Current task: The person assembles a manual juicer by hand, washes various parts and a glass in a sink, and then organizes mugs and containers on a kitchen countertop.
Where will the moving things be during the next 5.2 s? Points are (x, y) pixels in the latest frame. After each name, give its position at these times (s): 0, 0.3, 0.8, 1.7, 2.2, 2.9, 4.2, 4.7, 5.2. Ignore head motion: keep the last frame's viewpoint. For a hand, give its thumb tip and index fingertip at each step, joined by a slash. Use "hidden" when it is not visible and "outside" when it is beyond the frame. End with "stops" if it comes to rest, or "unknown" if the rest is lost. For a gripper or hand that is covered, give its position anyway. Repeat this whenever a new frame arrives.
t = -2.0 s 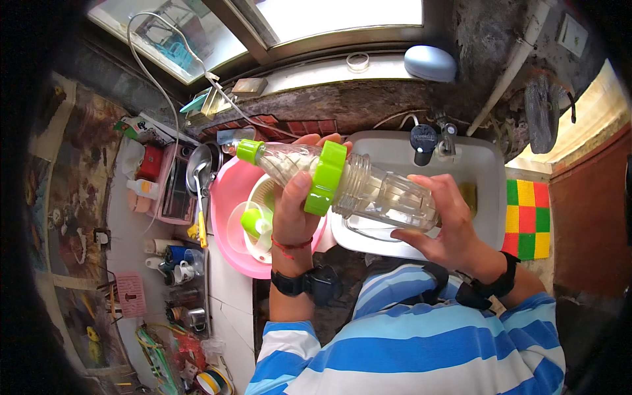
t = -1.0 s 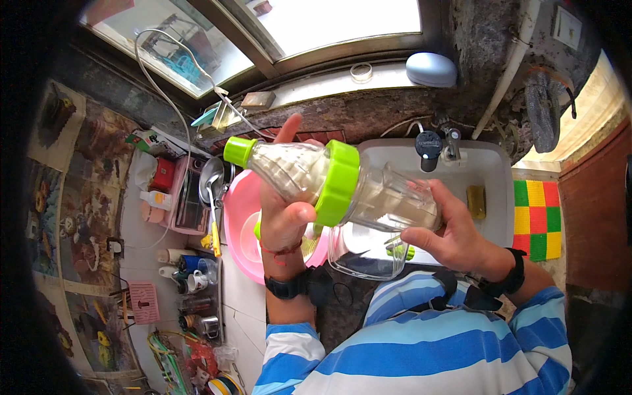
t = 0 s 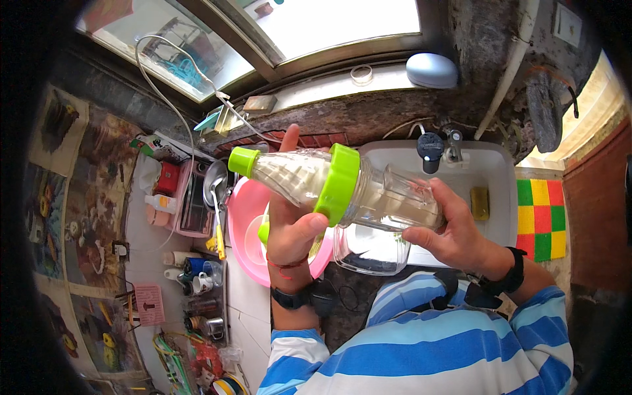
clear manual juicer body with green collar and crank: (346, 188) (344, 190) (347, 175) (359, 169) (365, 161) (365, 167) stops
left hand: (331, 219)/(310, 138) (324, 228)/(310, 140) (316, 205)/(315, 133) (341, 171)/(346, 139) (351, 180)/(352, 146) (349, 184)/(349, 137) (315, 178)/(347, 142) (313, 172)/(342, 140) (314, 159)/(336, 130)
right hand: (405, 237)/(408, 189) (405, 239)/(409, 188) (402, 224)/(422, 165) (406, 219)/(422, 167) (411, 205)/(430, 157) (414, 218)/(428, 168) (421, 215)/(433, 160) (417, 215)/(430, 171) (417, 213)/(432, 167)

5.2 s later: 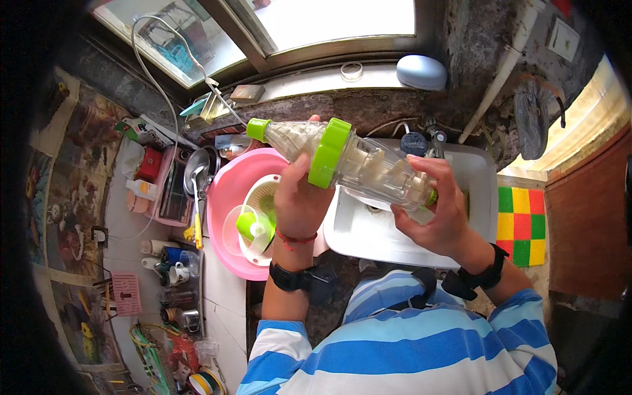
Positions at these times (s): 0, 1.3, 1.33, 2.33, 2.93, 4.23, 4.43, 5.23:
clear manual juicer body with green collar and crank: (344, 160) (345, 161) (344, 161) (342, 163) (341, 171) stops
left hand: (298, 147)/(322, 121) (310, 146)/(330, 127) (307, 146)/(330, 127) (321, 157)/(331, 134) (309, 158)/(320, 135) (305, 153)/(324, 145) (293, 157)/(311, 147) (297, 160)/(318, 144)
right hand: (398, 209)/(415, 163) (398, 207)/(411, 161) (397, 208)/(412, 161) (394, 212)/(403, 161) (390, 218)/(399, 166) (394, 218)/(403, 158) (401, 208)/(406, 172) (411, 186)/(411, 182)

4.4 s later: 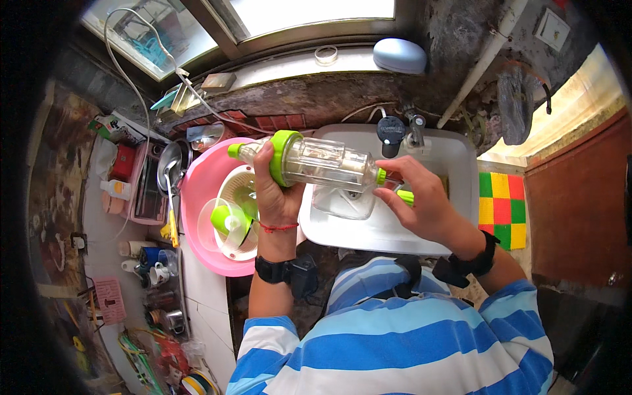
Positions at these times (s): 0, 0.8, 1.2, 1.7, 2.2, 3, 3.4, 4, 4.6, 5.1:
clear manual juicer body with green collar and crank: (311, 162) (311, 159) (309, 158) (314, 168) (317, 167) (308, 168) (308, 168) (323, 155) (318, 159) (308, 156)
left hand: (265, 145)/(283, 134) (268, 148)/(291, 131) (260, 148)/(294, 129) (280, 148)/(305, 134) (286, 140)/(306, 137) (258, 151)/(279, 142) (262, 150)/(280, 143) (291, 135)/(300, 134) (297, 152)/(303, 142) (288, 159)/(285, 156)
right hand: (380, 195)/(385, 157) (389, 171)/(390, 168) (375, 200)/(381, 149) (361, 211)/(368, 159) (360, 208)/(368, 159) (379, 184)/(383, 174) (378, 180)/(382, 178) (370, 182)/(374, 142) (364, 197)/(366, 154) (352, 199)/(356, 158)

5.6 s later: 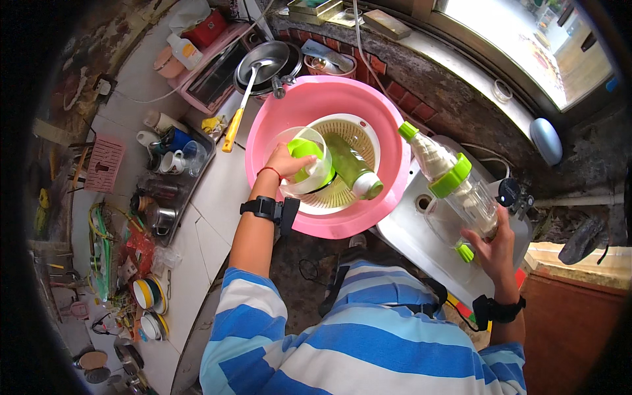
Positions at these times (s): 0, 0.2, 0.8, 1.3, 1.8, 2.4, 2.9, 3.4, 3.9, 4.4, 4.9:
clear manual juicer body with green collar and crank: (454, 181) (454, 182) (456, 182) (460, 182) (458, 183) (456, 184) (453, 184) (451, 191) (447, 187) (442, 185) (491, 172)
green juicer base with white knob: (310, 163) (311, 164) (309, 157) (313, 162) (313, 162) (313, 162) (313, 162) (313, 162) (308, 173) (309, 161) (360, 180)
translucent plastic juice cup: (301, 160) (302, 162) (305, 169) (300, 159) (285, 126) (278, 129) (271, 126) (301, 145) (293, 157) stops
left hand: (312, 159)/(296, 151) (310, 158)/(296, 147) (312, 168)/(293, 137) (303, 185)/(286, 157) (276, 156)/(275, 152) (256, 135)/(238, 127) (298, 164)/(280, 155) (321, 158)/(305, 152) (311, 169)/(295, 146) (286, 127)/(307, 131) (377, 209)/(353, 142)

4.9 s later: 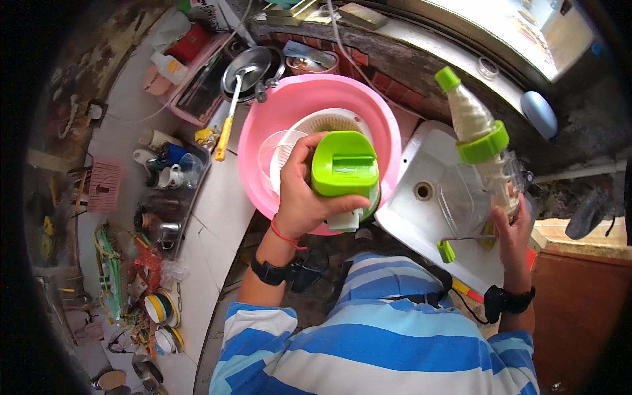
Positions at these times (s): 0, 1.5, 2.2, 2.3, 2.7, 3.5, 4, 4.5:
clear manual juicer body with green collar and crank: (484, 150) (507, 115) (448, 101) (445, 95) (454, 87) (474, 99) (497, 101) (548, 113)
green juicer base with white knob: (346, 173) (407, 184) (487, 166) (488, 165) (500, 165) (488, 150) (513, 173) (429, 153)
left hand: (366, 200)/(336, 136) (420, 172)/(407, 134) (518, 177)/(484, 128) (522, 175)/(485, 124) (521, 132)/(486, 121) (479, 104)/(438, 92) (503, 232)/(488, 135) (383, 137)/(426, 132)
right hand: (494, 208)/(500, 190) (519, 159)/(511, 165) (459, 171)/(467, 159) (458, 167)/(464, 154) (459, 158)/(464, 152) (481, 151)/(476, 148) (500, 149)/(493, 142) (560, 164)/(538, 156)

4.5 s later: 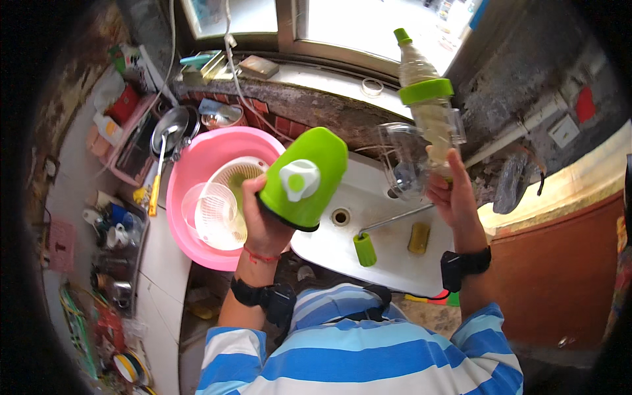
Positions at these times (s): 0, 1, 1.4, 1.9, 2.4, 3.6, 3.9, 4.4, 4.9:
clear manual juicer body with green collar and crank: (430, 109) (391, 111) (391, 109) (376, 120) (400, 108) (391, 111) (394, 116) (392, 110) (396, 109)
green juicer base with white knob: (304, 179) (349, 192) (351, 190) (346, 198) (343, 194) (352, 193) (358, 199) (348, 195) (351, 190)
left hand: (260, 174)/(300, 161) (301, 165)/(340, 152) (287, 163)/(332, 146) (296, 169)/(338, 158) (287, 169)/(331, 159) (285, 172)/(336, 156) (302, 172)/(345, 164) (314, 209)/(339, 169) (322, 221)/(324, 158)
right hand: (453, 150)/(431, 152) (429, 165)/(423, 155) (427, 166)/(423, 156) (415, 189)/(417, 163) (445, 164)/(425, 152) (431, 177)/(423, 157) (437, 179)/(429, 157) (437, 165)/(428, 156) (435, 162)/(427, 156)

